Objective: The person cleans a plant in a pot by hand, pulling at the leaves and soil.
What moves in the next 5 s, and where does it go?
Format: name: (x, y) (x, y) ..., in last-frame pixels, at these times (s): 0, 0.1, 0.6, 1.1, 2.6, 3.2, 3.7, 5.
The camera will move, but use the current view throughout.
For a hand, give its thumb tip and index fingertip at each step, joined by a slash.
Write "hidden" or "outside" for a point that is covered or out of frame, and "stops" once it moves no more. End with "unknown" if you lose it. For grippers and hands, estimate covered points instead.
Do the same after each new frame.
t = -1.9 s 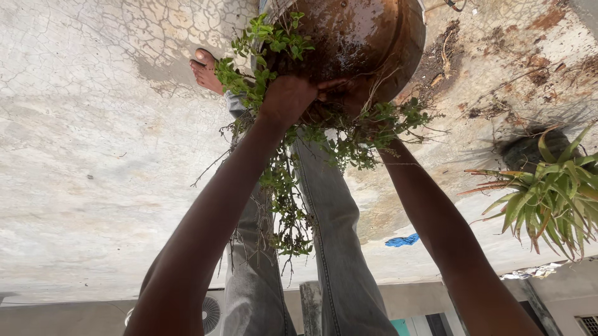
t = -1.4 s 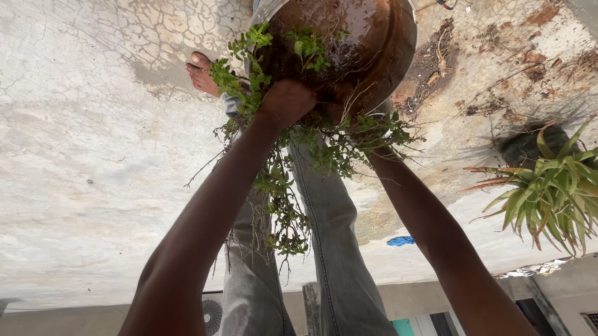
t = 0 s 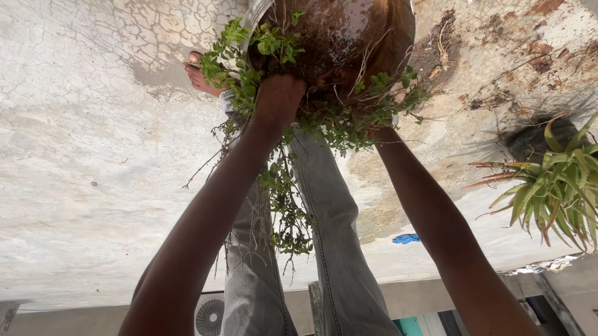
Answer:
left hand: (295, 96)/(298, 91) (294, 98)/(296, 95) (274, 107)/(280, 104) (286, 86)/(287, 89) (293, 35)/(297, 34) (26, 128)/(22, 113) (283, 111)/(291, 105) (310, 81)/(301, 77)

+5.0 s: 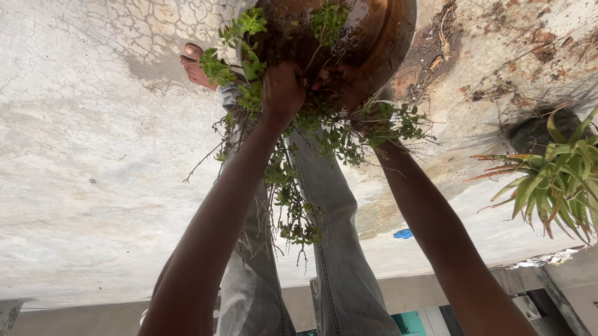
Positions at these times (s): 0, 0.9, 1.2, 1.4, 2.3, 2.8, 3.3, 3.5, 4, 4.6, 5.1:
leafy green plant with dry twigs: (299, 117) (298, 115) (299, 114) (298, 116) (297, 115) (293, 114) (287, 107) (292, 109) (284, 128) (293, 123) (285, 126)
left hand: (304, 75)/(295, 71) (304, 85)/(298, 75) (299, 82)/(300, 79) (298, 81)/(299, 77) (304, 81)/(297, 75) (296, 79)/(296, 81) (298, 88)/(296, 57) (298, 87)/(300, 58) (337, 155)/(350, 125) (341, 160)/(343, 152) (340, 157)/(348, 134)
right hand: (324, 77)/(320, 75) (346, 78)/(328, 68) (340, 79)/(325, 70) (336, 78)/(322, 68) (324, 78)/(315, 70) (346, 74)/(341, 65) (507, 163)/(487, 165) (482, 142)/(486, 135) (330, 91)/(317, 86) (329, 78)/(331, 79) (431, 90)/(432, 82)

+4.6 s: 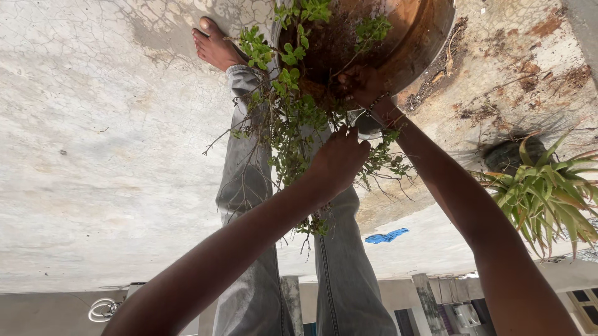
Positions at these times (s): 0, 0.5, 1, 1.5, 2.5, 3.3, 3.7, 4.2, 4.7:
left hand: (351, 159)/(354, 151) (352, 156)/(363, 134) (384, 159)/(383, 127) (383, 153)/(380, 127) (380, 160)/(378, 137) (383, 157)/(381, 139) (379, 160)/(379, 140) (372, 165)/(377, 144) (349, 166)/(364, 143)
right hand: (343, 78)/(344, 79) (439, 104)/(440, 97) (363, 90)/(364, 85) (338, 94)/(341, 88) (337, 96)/(332, 88) (344, 87)/(344, 80) (358, 90)/(348, 89) (385, 102)/(386, 97) (524, 197)/(534, 191)

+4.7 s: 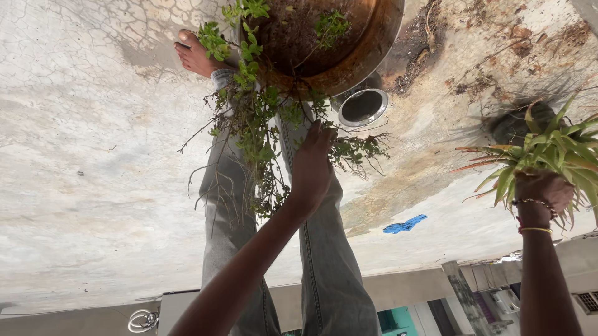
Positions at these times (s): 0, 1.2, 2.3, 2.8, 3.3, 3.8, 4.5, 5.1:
left hand: (321, 159)/(331, 135) (311, 168)/(328, 150) (299, 79)/(300, 78) (305, 84)/(305, 85) (305, 86)/(305, 86) (309, 86)/(308, 86) (304, 99)/(299, 106) (305, 96)/(303, 101)
right hand: (512, 173)/(521, 166) (384, 132)/(389, 113) (337, 63)/(336, 64) (347, 71)/(349, 67) (330, 84)/(326, 74) (325, 83)/(323, 79) stops

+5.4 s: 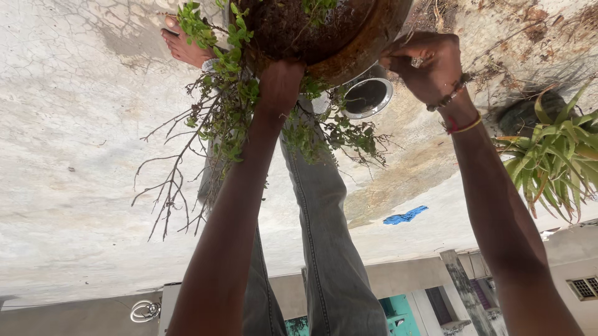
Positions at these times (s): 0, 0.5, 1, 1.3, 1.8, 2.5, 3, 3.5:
leafy green plant with dry twigs: (263, 101) (263, 93) (258, 100) (252, 100) (258, 95) (262, 95) (298, 94) (281, 83)
left hand: (296, 78)/(298, 75) (292, 65)/(292, 59) (288, 111)/(285, 81) (307, 116)/(296, 94) (347, 124)/(322, 100) (231, 150)/(247, 110) (305, 47)/(316, 43) (306, 45)/(299, 34)
right hand: (392, 58)/(394, 60) (459, 183)/(469, 176) (345, 68)/(342, 62) (290, 76)/(298, 67) (298, 72)/(302, 58) (293, 182)/(290, 177) (306, 85)/(307, 83) (333, 52)/(332, 54)

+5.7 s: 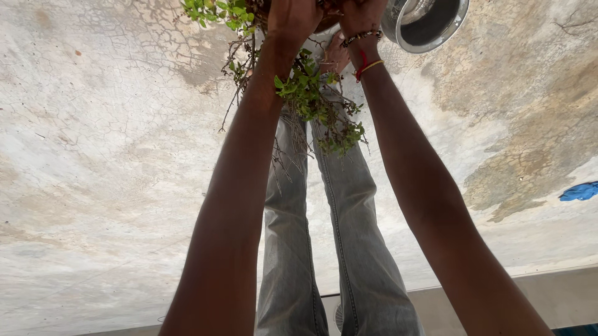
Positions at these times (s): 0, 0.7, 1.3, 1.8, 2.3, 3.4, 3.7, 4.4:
leafy green plant with dry twigs: (290, 65) (287, 69) (284, 65) (277, 60) (298, 55) (304, 59) (294, 58) (299, 54)
right hand: outside/(342, 4) (337, 3)/(341, 8) (303, 21)/(299, 30) (320, 26)/(319, 30) (328, 29)/(329, 38) (343, 32)/(340, 43) (354, 61)/(348, 69) (354, 1)/outside

